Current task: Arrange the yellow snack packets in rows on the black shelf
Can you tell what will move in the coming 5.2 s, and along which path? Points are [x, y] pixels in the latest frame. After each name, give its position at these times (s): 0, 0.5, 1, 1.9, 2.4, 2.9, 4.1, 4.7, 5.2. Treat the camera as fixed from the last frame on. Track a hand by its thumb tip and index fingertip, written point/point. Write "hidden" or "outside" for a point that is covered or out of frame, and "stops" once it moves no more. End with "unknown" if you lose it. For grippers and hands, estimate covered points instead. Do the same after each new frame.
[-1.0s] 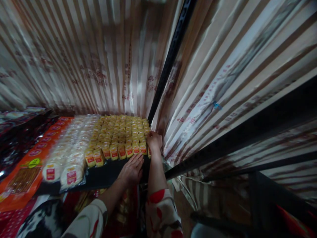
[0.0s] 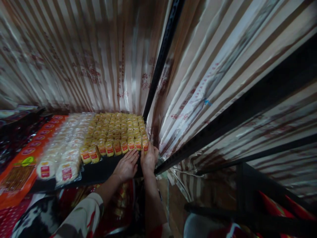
left hand: [137, 165]/[140, 156] [137, 165]/[140, 155] [137, 165]/[140, 156] [137, 165]/[140, 155] [136, 165]/[140, 155] [136, 165]/[140, 156] [120, 213]/[129, 202] [89, 200]/[90, 196] [77, 199]/[81, 189]
right hand: [145, 149]/[148, 142] [144, 147]/[147, 137] [146, 143]/[150, 135] [145, 141]/[148, 135] [144, 151]/[147, 143] [144, 154]/[144, 146] [127, 179]/[125, 176] [91, 223]/[87, 228] [86, 206]/[83, 202]

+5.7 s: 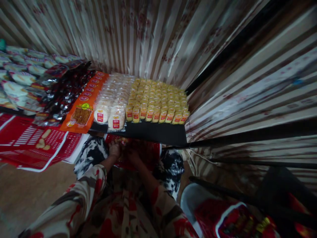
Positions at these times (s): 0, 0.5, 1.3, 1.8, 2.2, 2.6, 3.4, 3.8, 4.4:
yellow snack packet with red label: hidden hidden [141, 151] [147, 150] [155, 140] [161, 134] [188, 124] [189, 123] [187, 120]
left hand: [117, 146]/[118, 143] [124, 152]/[128, 146] [137, 155]/[137, 147] [141, 149]/[146, 141] [151, 139]/[153, 129] [157, 138]/[158, 130] [184, 128]/[183, 125] [186, 126]/[185, 125] [181, 129]/[185, 127]
right hand: [127, 152]/[124, 153] [132, 150]/[130, 148] [146, 146]/[147, 148] [154, 149]/[154, 140] [157, 145]/[157, 137] [160, 139]/[161, 132] [181, 140]/[186, 129] [179, 134]/[186, 126] [179, 132]/[180, 125]

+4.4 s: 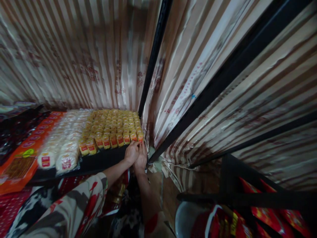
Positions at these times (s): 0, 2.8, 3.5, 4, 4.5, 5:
yellow snack packet with red label: hidden [92, 191] [96, 190] [116, 168] [135, 145] [135, 140]
right hand: [137, 151]/[138, 143] [97, 194]/[97, 191] [98, 198]/[98, 190] [116, 179]/[119, 168] [135, 151]/[137, 148] [135, 151]/[135, 145]

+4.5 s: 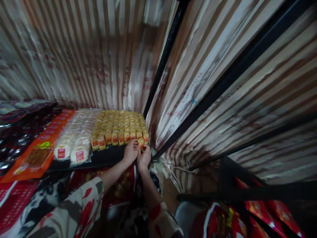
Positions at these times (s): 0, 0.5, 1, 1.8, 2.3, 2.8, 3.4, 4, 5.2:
yellow snack packet with red label: hidden hidden hidden hidden hidden hidden [123, 169] [132, 145] [134, 139]

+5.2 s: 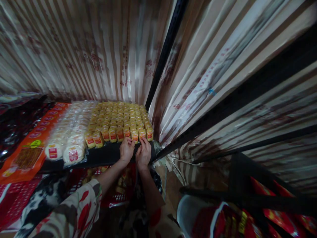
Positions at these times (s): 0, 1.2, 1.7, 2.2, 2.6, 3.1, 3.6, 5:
yellow snack packet with red label: hidden hidden hidden hidden hidden [111, 179] [122, 148] [128, 136]
left hand: [133, 141]/[131, 141] [112, 181]/[113, 182] unknown
right hand: [142, 146]/[139, 139] [114, 176]/[110, 177] unknown

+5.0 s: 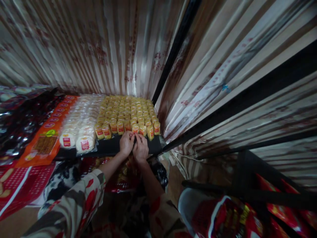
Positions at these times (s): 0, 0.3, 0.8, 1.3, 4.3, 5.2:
yellow snack packet with red label: hidden hidden hidden hidden [121, 170] [128, 156]
left hand: [133, 136]/[133, 136] [131, 142]/[133, 142] [135, 144]/[141, 139] [142, 141]/[148, 133] unknown
right hand: [138, 143]/[135, 134] [140, 142]/[141, 132] [146, 142]/[143, 132] [150, 141]/[148, 132] [129, 175]/[124, 170] [130, 156]/[132, 147]

